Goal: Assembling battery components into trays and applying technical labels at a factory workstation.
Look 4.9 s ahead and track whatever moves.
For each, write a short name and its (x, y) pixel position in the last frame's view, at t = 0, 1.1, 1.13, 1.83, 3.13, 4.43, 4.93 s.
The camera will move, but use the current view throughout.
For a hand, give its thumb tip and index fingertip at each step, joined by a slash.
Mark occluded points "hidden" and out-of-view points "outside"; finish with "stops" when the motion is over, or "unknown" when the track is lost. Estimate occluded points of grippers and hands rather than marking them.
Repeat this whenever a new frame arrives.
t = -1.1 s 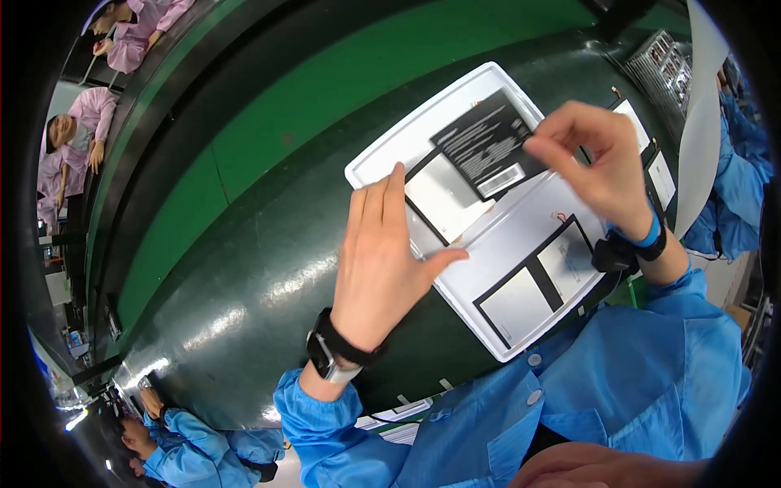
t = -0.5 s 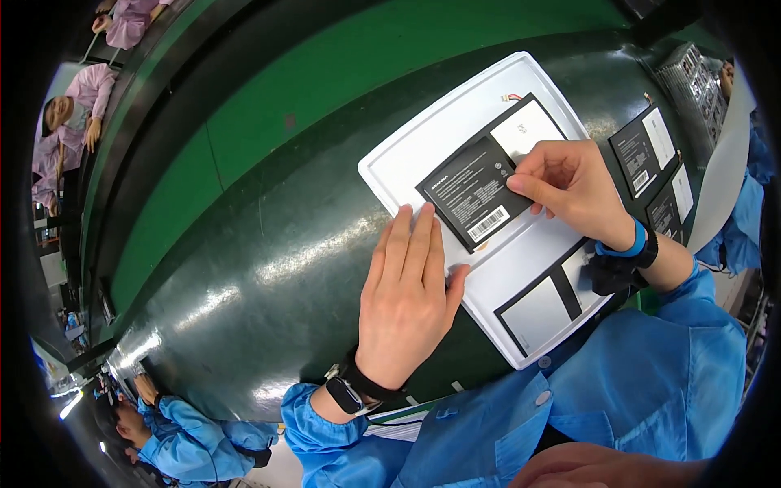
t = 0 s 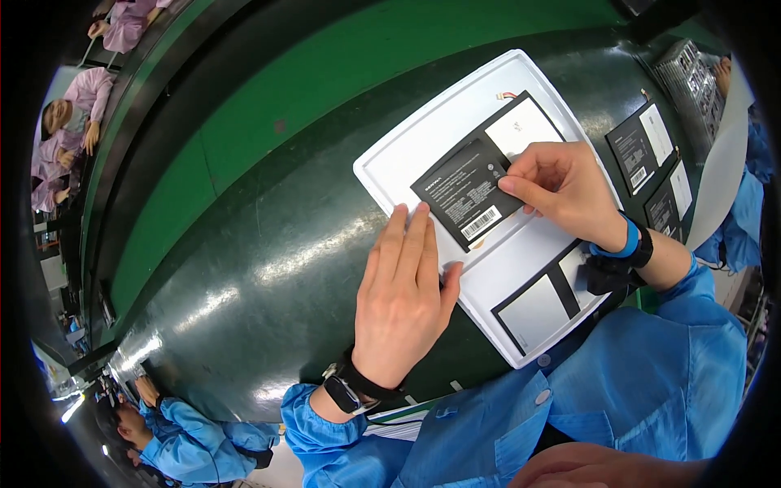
left hand: (449, 267)/(431, 221) (444, 268)/(458, 234) (445, 268)/(458, 233) (461, 284)/(474, 239) (635, 224)/(662, 187) unknown
right hand: (503, 183)/(512, 189) (509, 161)/(531, 167) (513, 154)/(537, 161) (502, 217)/(481, 131) unknown

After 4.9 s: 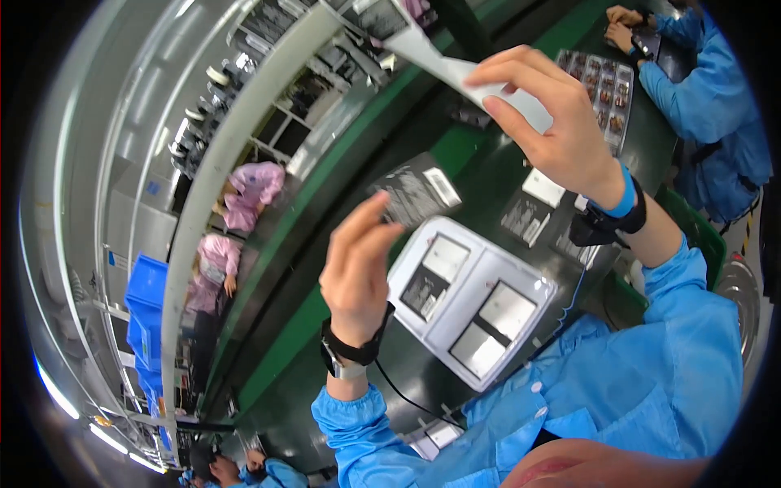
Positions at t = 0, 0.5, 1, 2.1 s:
black battery label with barcode: (416, 192) (462, 311) (526, 263) (478, 333)
white label backing strip: (494, 95) (563, 192) stops
left hand: (380, 229)/(392, 226) (427, 340)/(432, 328) (495, 359)/(464, 330) (478, 372)/(469, 352)
right hand: (490, 104)/(478, 75) (474, 280)/(480, 272) (546, 249)/(547, 245) (491, 315)/(495, 313)

